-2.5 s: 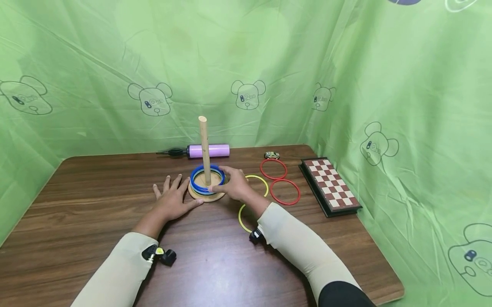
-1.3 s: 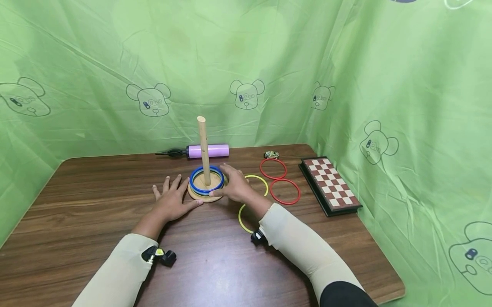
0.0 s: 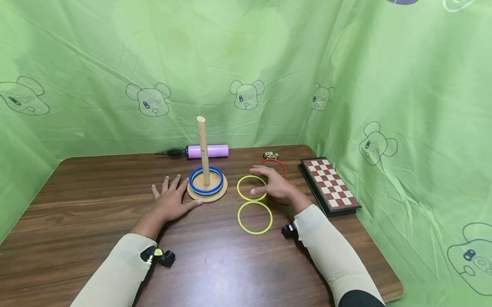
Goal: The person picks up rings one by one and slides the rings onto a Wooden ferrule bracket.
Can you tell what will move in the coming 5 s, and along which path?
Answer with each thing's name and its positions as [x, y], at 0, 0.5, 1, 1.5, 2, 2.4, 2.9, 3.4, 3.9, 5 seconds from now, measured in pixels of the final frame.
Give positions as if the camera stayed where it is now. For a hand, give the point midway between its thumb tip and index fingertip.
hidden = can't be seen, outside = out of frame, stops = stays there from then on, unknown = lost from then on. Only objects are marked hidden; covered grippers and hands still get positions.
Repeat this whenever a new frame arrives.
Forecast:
yellow plastic ring: [252, 188] [252, 188] [252, 188] [251, 188] [250, 188] [249, 183] [247, 175] [242, 165] [239, 149] [226, 120]
right hand: [249, 182] [254, 184] [256, 189] [256, 191] [254, 190] [254, 185] [253, 179] [249, 171] [246, 156] [232, 128]

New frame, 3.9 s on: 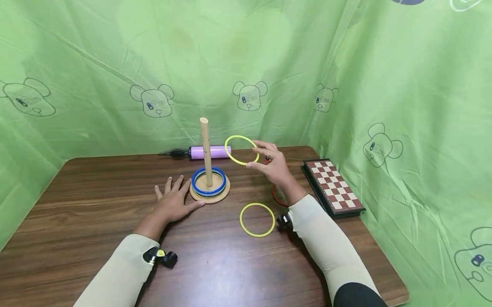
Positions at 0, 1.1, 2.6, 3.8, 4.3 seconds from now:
yellow plastic ring: [241, 150] [229, 121] [212, 167] [209, 178] [209, 178]
right hand: [248, 157] [235, 130] [217, 173] [211, 185] [211, 186]

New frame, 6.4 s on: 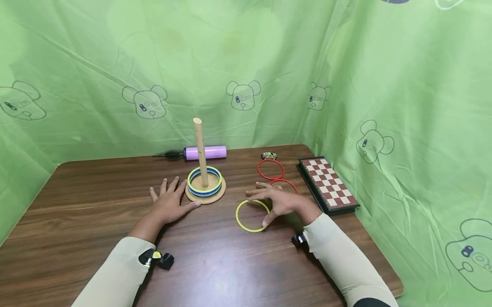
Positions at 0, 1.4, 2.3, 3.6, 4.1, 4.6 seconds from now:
yellow plastic ring: [253, 216] [249, 206] [248, 180] [237, 159] [233, 142] [222, 129]
right hand: [254, 214] [252, 211] [247, 183] [236, 163] [233, 147] [221, 134]

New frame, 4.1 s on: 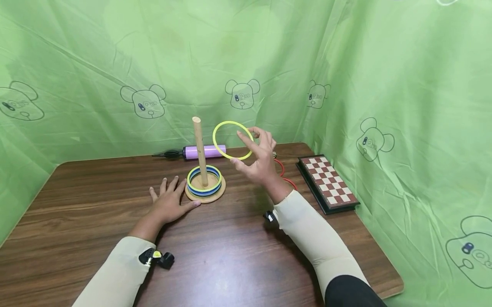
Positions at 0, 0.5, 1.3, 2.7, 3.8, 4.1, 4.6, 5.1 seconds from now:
yellow plastic ring: [233, 141] [221, 128] [205, 141] [203, 174] stops
right hand: [232, 146] [221, 133] [206, 146] [205, 175] [207, 180] [207, 180] [207, 180] [215, 171]

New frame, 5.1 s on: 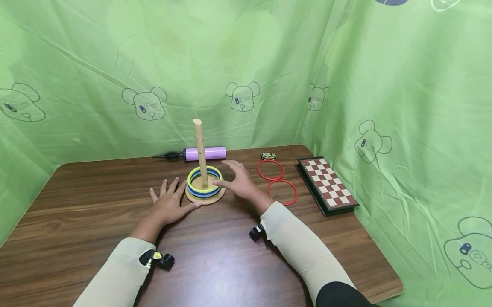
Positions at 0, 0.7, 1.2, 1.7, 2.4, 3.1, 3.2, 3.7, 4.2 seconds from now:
right hand: [216, 172] [244, 165] [254, 164] [258, 165] [264, 168] [267, 171] [266, 171] [267, 172] [262, 171]

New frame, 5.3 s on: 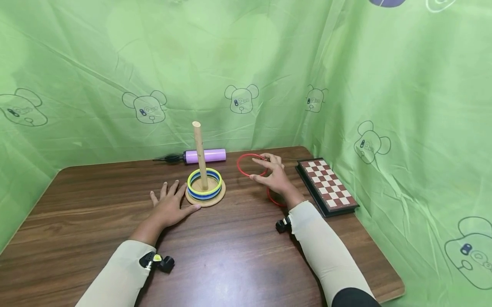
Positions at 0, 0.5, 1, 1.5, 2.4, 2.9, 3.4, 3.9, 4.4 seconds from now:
red plastic ring: [251, 165] [244, 159] [237, 144] [230, 128] [204, 139] [204, 158] [204, 167] [204, 174] [203, 177]
right hand: [250, 168] [243, 162] [236, 147] [229, 131] [204, 141] [204, 161] [204, 170] [205, 175] [206, 178]

